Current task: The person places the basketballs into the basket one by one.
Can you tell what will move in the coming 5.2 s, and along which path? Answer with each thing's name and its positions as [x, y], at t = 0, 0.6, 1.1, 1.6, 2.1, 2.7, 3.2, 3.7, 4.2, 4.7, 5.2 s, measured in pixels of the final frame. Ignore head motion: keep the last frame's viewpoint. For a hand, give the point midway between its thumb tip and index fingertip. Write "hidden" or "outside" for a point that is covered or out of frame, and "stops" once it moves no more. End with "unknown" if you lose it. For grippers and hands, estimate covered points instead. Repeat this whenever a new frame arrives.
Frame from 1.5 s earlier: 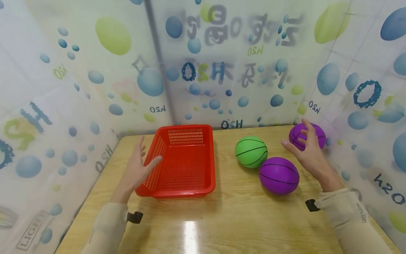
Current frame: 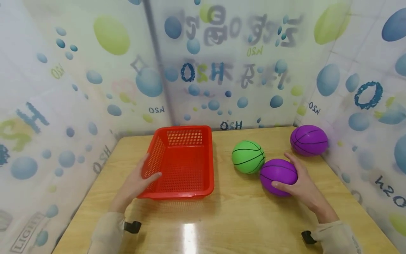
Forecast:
purple mini basketball: [279, 177] [284, 176] [288, 154] [281, 144] [272, 137] [258, 130] [246, 128] [236, 127] [218, 124] [202, 124] [192, 127]
right hand: [277, 166] [280, 166] [287, 145] [280, 134] [272, 127] [258, 120] [245, 119] [236, 118] [218, 115] [205, 115] [194, 118]

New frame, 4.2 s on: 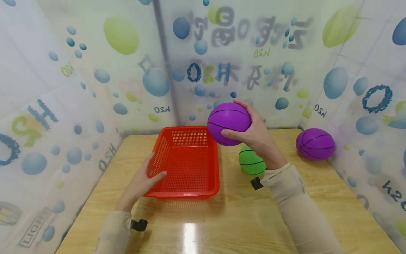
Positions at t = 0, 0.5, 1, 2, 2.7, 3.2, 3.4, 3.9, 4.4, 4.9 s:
purple mini basketball: [229, 124] [213, 124] [203, 126] [188, 157] [189, 162] [193, 170] stops
right hand: [226, 115] [212, 115] [202, 118] [186, 153] [183, 161] [187, 171] [188, 171] [192, 154] [210, 123] [228, 108]

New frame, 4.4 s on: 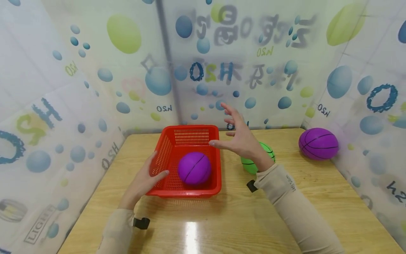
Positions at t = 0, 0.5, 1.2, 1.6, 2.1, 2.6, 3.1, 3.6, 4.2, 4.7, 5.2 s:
right hand: [212, 123] [231, 107] [258, 96] [261, 104] [262, 108] [260, 117] [259, 125] [258, 131] [256, 138] [255, 143] [255, 148]

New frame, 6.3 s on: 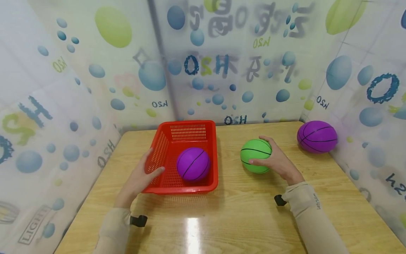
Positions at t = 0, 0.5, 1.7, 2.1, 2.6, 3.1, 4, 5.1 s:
green mini basketball: [257, 156] [257, 156] [251, 137] [243, 132] [229, 127] [215, 126] [201, 127] [188, 127]
right hand: [252, 147] [254, 147] [249, 128] [242, 123] [228, 120] [216, 119] [204, 122] [196, 125]

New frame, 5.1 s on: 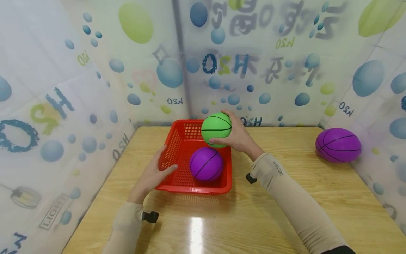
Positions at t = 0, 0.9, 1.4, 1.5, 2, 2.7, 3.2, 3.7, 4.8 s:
green mini basketball: [217, 130] [208, 139] stops
right hand: [213, 125] [216, 128] [219, 127] [221, 126] [225, 120] [245, 101] [267, 94] [285, 88] [318, 91]

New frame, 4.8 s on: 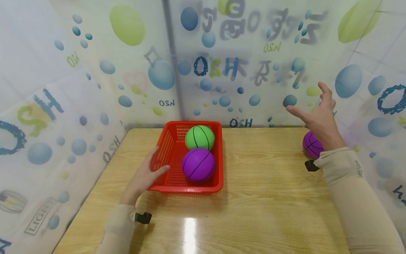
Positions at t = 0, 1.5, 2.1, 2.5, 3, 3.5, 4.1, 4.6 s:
purple mini basketball: [320, 145] [320, 145] [320, 145] [320, 145] [314, 148] [314, 150] [313, 151] [311, 144]
right hand: [302, 93] [327, 119] [328, 126] [322, 131] [315, 137] [314, 141] [315, 142] [315, 136]

